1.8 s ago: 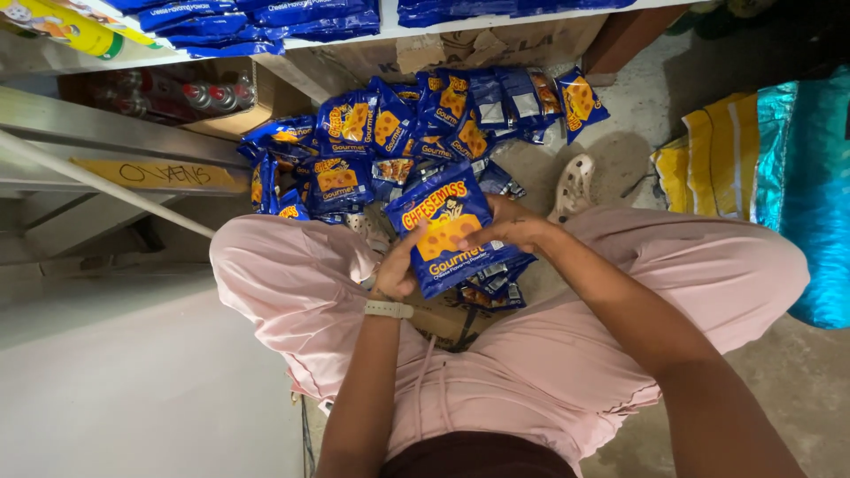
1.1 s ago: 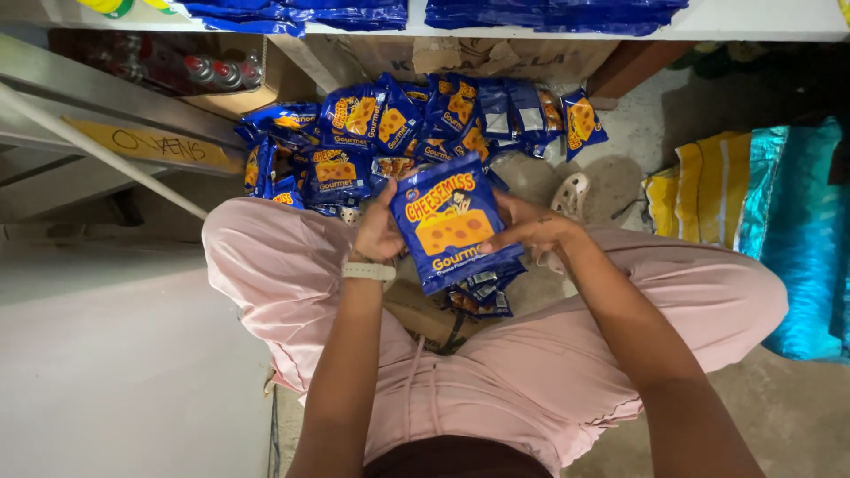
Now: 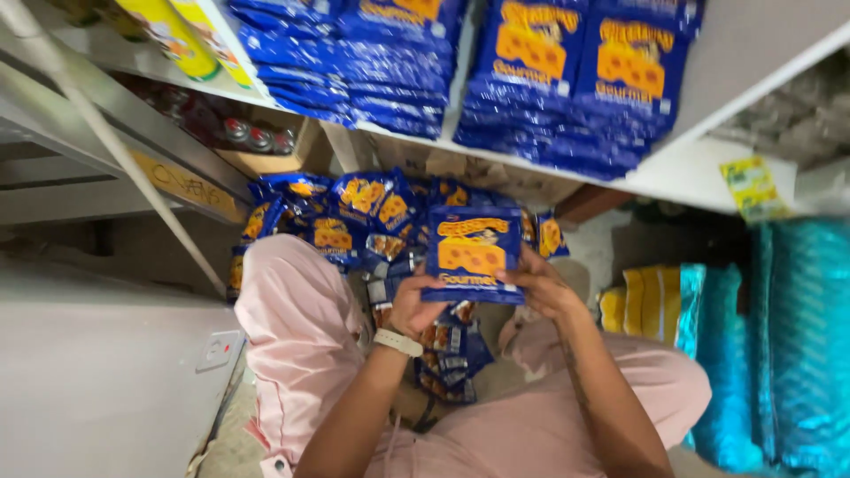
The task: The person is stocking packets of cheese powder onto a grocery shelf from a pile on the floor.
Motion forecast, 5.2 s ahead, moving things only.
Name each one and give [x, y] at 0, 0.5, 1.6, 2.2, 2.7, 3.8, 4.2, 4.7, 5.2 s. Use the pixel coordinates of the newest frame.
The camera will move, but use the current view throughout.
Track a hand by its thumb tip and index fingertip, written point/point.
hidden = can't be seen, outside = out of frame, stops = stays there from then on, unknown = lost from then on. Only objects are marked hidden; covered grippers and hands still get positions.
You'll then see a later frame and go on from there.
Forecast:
blue cheese powder packet: [473, 254] [459, 43] outside outside hidden hidden hidden hidden hidden
blue cheese powder packet: hidden hidden hidden hidden hidden hidden [420, 245] [427, 272] [413, 292]
left hand: [439, 283]/[448, 244] [412, 99]/[402, 12] outside [391, 41]/[385, 15] [411, 246]/[414, 229] [411, 261]/[411, 261] [434, 247]/[429, 244] [414, 285]/[425, 279] [382, 279]/[416, 275]
right hand: [497, 275]/[497, 231] [491, 72]/[499, 11] outside [461, 29]/[454, 15] [428, 228]/[419, 224] [449, 229]/[450, 229] [452, 274]/[444, 270] [437, 276]/[447, 241] [427, 305]/[433, 284]

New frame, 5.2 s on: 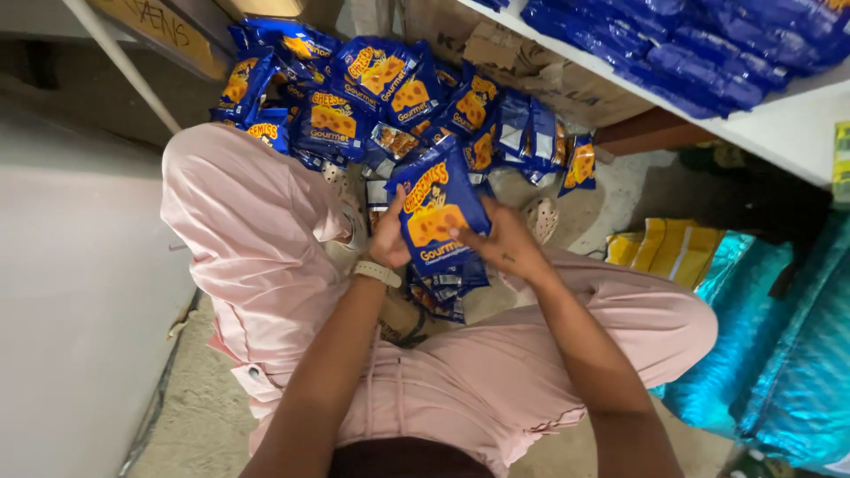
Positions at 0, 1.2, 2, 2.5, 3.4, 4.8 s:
blue cheese powder packet: [436, 212] [470, 233] [452, 214] [464, 177] outside outside
left hand: [402, 187]/[439, 189] [457, 252]/[472, 233] [432, 201]/[446, 196] [445, 199]/[448, 132] outside outside
right hand: [452, 237]/[462, 211] [498, 199]/[501, 209] [473, 252]/[470, 220] [487, 220]/[482, 176] outside outside

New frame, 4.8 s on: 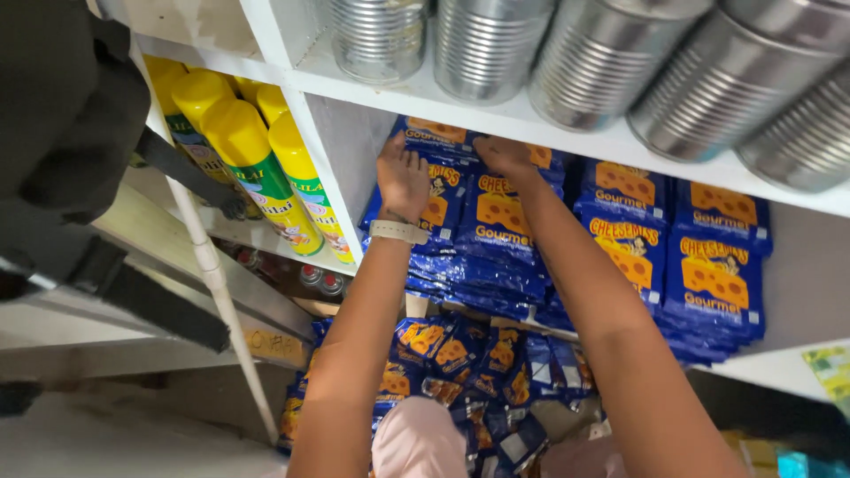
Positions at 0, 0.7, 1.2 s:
left hand: [396, 138]/[405, 130] [534, 338]/[548, 330] [494, 467]/[495, 468]
right hand: [478, 141]/[488, 131] [576, 361]/[565, 345] [515, 471]/[512, 473]

